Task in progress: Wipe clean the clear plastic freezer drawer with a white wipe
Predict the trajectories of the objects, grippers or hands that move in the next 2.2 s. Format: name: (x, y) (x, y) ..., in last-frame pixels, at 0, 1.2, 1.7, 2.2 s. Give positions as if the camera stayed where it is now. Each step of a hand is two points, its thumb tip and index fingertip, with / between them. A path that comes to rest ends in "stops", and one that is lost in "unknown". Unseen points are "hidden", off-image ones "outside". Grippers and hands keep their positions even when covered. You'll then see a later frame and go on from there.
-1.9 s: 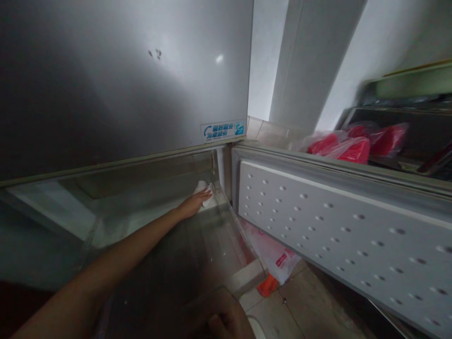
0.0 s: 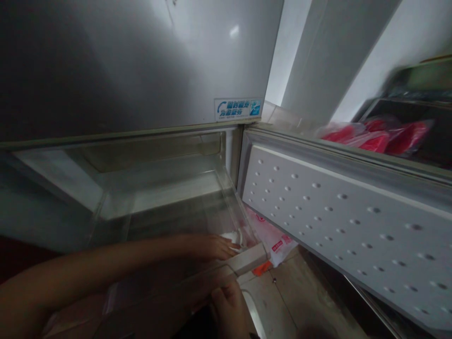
white wipe: (232, 241) (214, 232) (210, 206) (204, 192)
left hand: (226, 252)/(230, 245) (209, 243)/(218, 234) (203, 213)/(215, 215) (200, 199)/(213, 195)

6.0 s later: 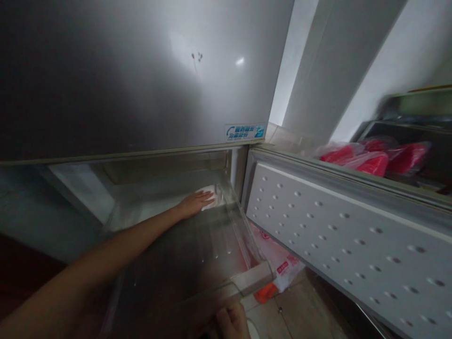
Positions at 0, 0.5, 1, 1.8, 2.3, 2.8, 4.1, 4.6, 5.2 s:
white wipe: (208, 197) (216, 222) (223, 252) (212, 209) (224, 262) (211, 194) (212, 194) (223, 261) (211, 197)
left hand: (202, 204)/(214, 201) (202, 233)/(219, 228) (209, 259)/(220, 261) (199, 217)/(216, 214) (211, 279)/(222, 276) (198, 204)/(213, 198) (198, 203)/(212, 197) (208, 270)/(222, 270) (198, 206)/(213, 203)

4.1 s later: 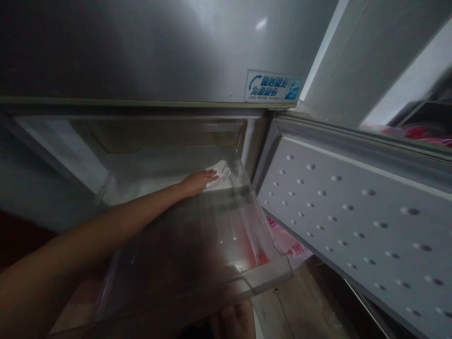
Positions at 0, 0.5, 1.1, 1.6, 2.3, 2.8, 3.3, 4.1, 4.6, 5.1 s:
white wipe: (218, 174) (228, 247) (217, 178) (225, 213) (215, 179) (224, 203) (224, 252) (206, 174) (211, 208) (214, 252)
left hand: (202, 183)/(219, 178) (212, 255)/(227, 256) (202, 187)/(220, 185) (208, 224)/(226, 221) (201, 187)/(219, 184) (209, 213)/(225, 210) (207, 270)/(219, 275) (191, 182)/(207, 177) (192, 216)/(212, 214) (198, 265)/(214, 270)

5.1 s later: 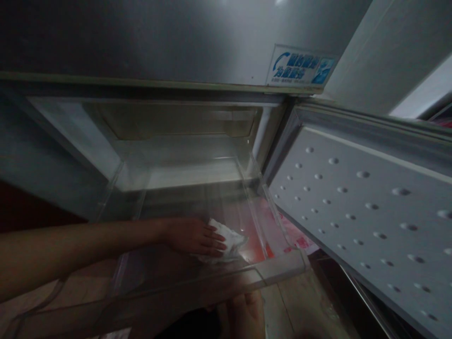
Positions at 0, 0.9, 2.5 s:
white wipe: (222, 241) (215, 173) (218, 184)
left hand: (207, 252)/(222, 258) (200, 181)/(218, 178) (201, 187)/(218, 185)

